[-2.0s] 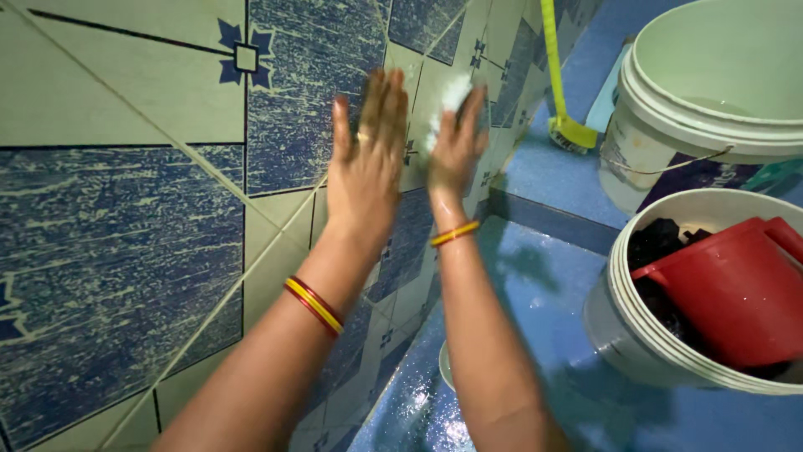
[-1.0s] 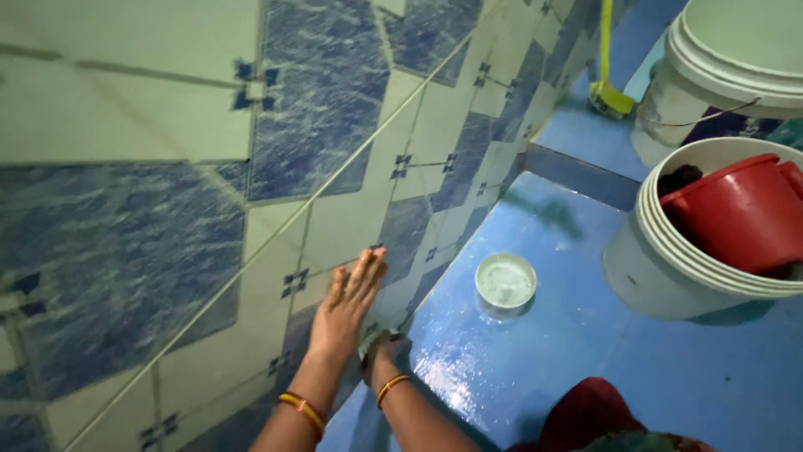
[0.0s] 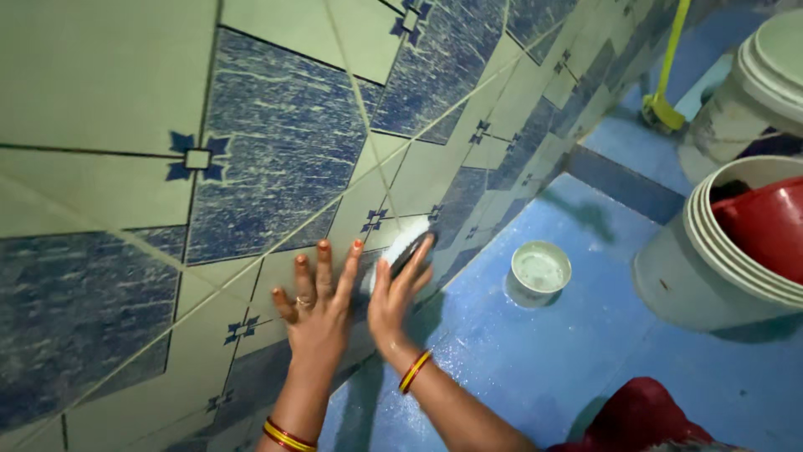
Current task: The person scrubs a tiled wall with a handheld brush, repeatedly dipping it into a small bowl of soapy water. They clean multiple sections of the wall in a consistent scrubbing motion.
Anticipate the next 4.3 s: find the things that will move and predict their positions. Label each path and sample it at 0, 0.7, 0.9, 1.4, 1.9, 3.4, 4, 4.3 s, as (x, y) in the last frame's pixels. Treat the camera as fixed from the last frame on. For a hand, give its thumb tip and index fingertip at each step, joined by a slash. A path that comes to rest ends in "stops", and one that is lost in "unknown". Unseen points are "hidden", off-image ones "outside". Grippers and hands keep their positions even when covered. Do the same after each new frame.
blue-handled scrub brush with white bristles: (403, 252) (422, 271) (393, 279) (355, 273) (299, 199) (541, 259) (532, 275) (522, 242)
left hand: (326, 282)/(356, 244) (329, 296)/(311, 250) (335, 290)/(304, 249) (329, 291)/(298, 254) (214, 265)/(195, 237) (357, 269)/(353, 233) (366, 272)/(355, 237) (349, 267)/(351, 231)
right hand: (385, 263)/(432, 242) (411, 268)/(448, 261) (379, 283)/(421, 263) (344, 302)/(341, 285) (295, 244)/(284, 218) (539, 252)/(541, 241) (520, 270)/(528, 263) (510, 228)/(513, 237)

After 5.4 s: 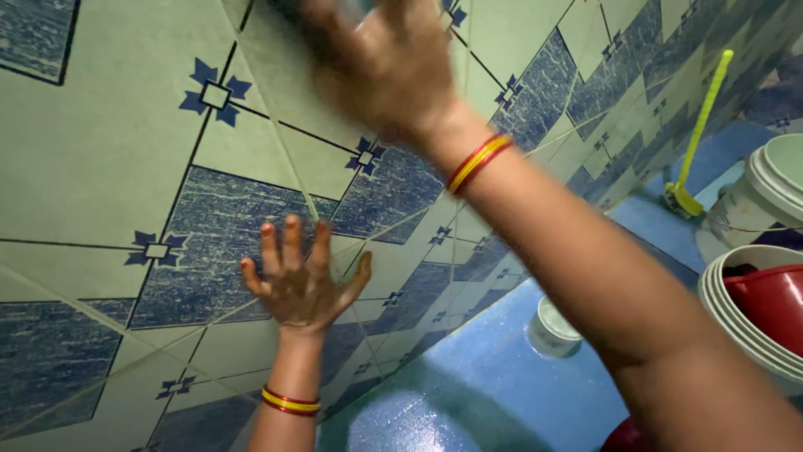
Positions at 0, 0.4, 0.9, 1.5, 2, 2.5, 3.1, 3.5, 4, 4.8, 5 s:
blue-handled scrub brush with white bristles: (329, 15) (381, 203) (317, 66) (577, 130) (504, 232) outside (242, 130) outside (345, 297) (403, 284) (436, 252)
left hand: (363, 254)/(321, 220) (387, 271)/(332, 231) (369, 256)/(336, 217) (370, 253)/(339, 213) (371, 251)/(342, 210) (169, 243)/(102, 206) (170, 257)/(112, 219) (56, 338)/outside (237, 248)/(169, 222) (356, 274)/(339, 249) (358, 280)/(340, 255)
right hand: (345, 49)/outside (401, 214)/(371, 230) (359, 103)/(311, 59) (563, 139)/(609, 121) (493, 230)/(534, 223) (299, 44)/outside (292, 141)/(237, 159) (120, 148)/(6, 161) (368, 300)/(351, 295) (405, 313)/(405, 284) (418, 280)/(443, 249)

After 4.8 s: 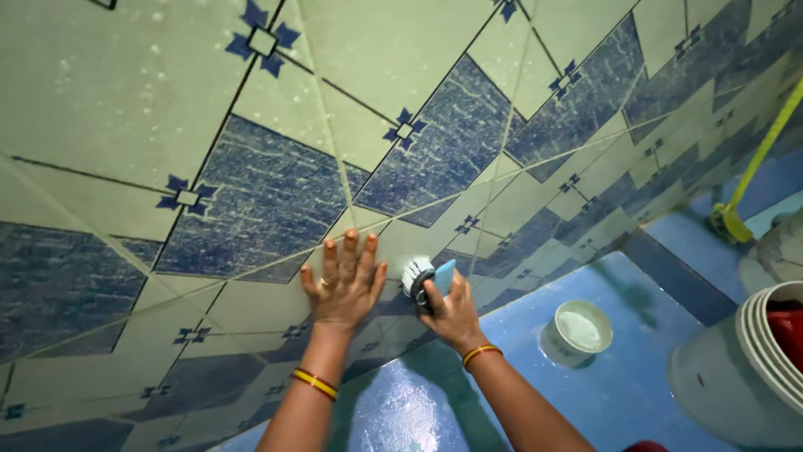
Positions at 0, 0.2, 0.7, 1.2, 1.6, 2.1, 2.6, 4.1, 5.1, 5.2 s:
blue-handled scrub brush with white bristles: (425, 281) (464, 253) (499, 229) (503, 242) (507, 246) (510, 244) (564, 195) (502, 272) (509, 258) (541, 234)
left hand: (382, 263)/(371, 235) (383, 270)/(371, 241) (390, 270)/(379, 242) (389, 270)/(378, 243) (389, 270)/(376, 241) (395, 268)/(381, 232) (511, 179)/(551, 97) (548, 152)/(596, 103) (548, 159)/(599, 113) (549, 157)/(598, 115)
right hand: (423, 310)/(429, 281) (441, 280)/(472, 250) (473, 243)/(523, 224) (484, 249)/(531, 238) (488, 252)/(535, 242) (493, 248)/(539, 243) (543, 198)/(599, 192) (495, 265)/(527, 272) (487, 262)/(527, 265) (510, 235)/(561, 235)

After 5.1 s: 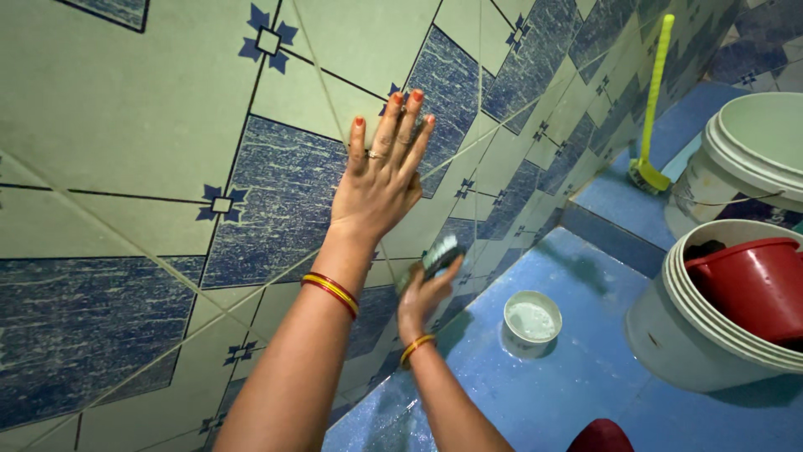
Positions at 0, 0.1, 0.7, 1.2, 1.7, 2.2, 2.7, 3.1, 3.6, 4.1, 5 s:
blue-handled scrub brush with white bristles: (440, 259) (452, 231) (370, 267) (384, 260) (388, 258) (381, 257) (382, 228) (386, 201) (419, 166) (265, 212) (253, 50)
left hand: (407, 167)/(430, 112) (407, 165)/(430, 113) (329, 294)/(322, 255) (323, 296)/(314, 258) (327, 300)/(315, 261) (325, 303)/(311, 265) (334, 298)/(320, 258) (290, 260)/(214, 216) (329, 283)/(297, 247) (329, 291)/(291, 257) (258, 258)/(165, 229)
right hand: (419, 269)/(460, 260) (423, 240)/(471, 227) (353, 290)/(377, 259) (365, 285)/(393, 255) (368, 281)/(397, 250) (361, 279)/(389, 251) (363, 257)/(394, 221) (366, 233)/(399, 193) (400, 201)/(421, 154) (288, 245)/(244, 227) (263, 99)/(228, 20)

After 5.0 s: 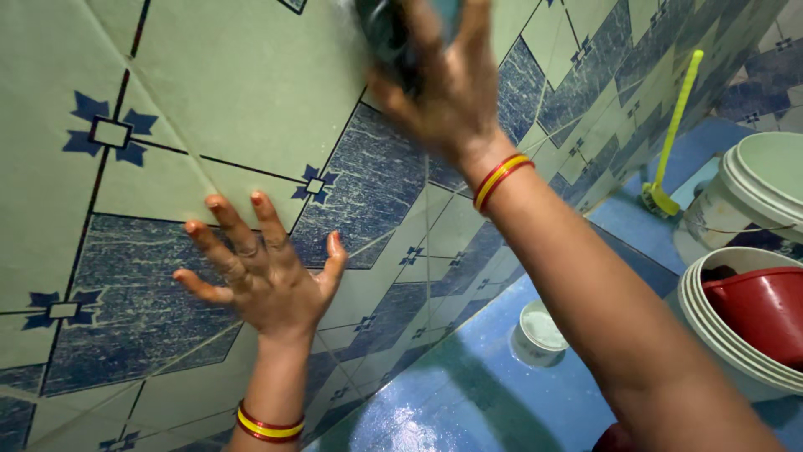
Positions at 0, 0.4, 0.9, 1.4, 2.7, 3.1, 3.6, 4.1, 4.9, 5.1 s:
blue-handled scrub brush with white bristles: (395, 31) (289, 58) (317, 75) (327, 51) outside outside outside outside outside (540, 17)
left hand: (327, 234)/(255, 193) (328, 232)/(255, 192) (338, 229)/(273, 178) (338, 117)/(302, 31) (176, 82)/outside (187, 96)/(81, 12) (228, 130)/(132, 56) outside (267, 20)/outside (353, 83)/outside
right hand: (377, 79)/outside (306, 117)/(293, 49) (307, 129)/(298, 46) (329, 116)/(341, 18) outside outside outside outside outside (528, 7)/outside

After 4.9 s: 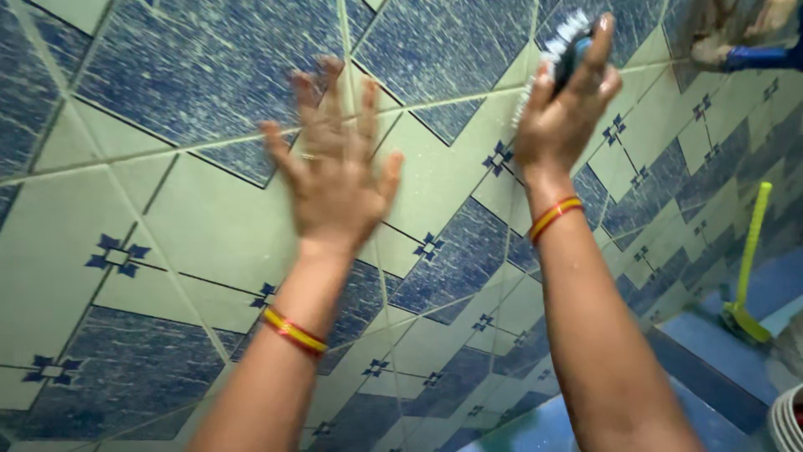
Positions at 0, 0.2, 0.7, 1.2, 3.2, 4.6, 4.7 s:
blue-handled scrub brush with white bristles: (562, 63) (590, 153) (525, 316) (547, 130) hidden (548, 424) (549, 418)
left hand: (398, 146)/(373, 78) (443, 188)/(446, 130) (443, 192)/(444, 135) (445, 190)/(443, 138) (426, 122)/(408, 75) (501, 419)/(492, 392) (506, 428)/(500, 402)
right hand: (548, 75)/(607, 34) (581, 144)/(639, 127) (519, 310)/(560, 306) (531, 144)/(583, 109) unknown

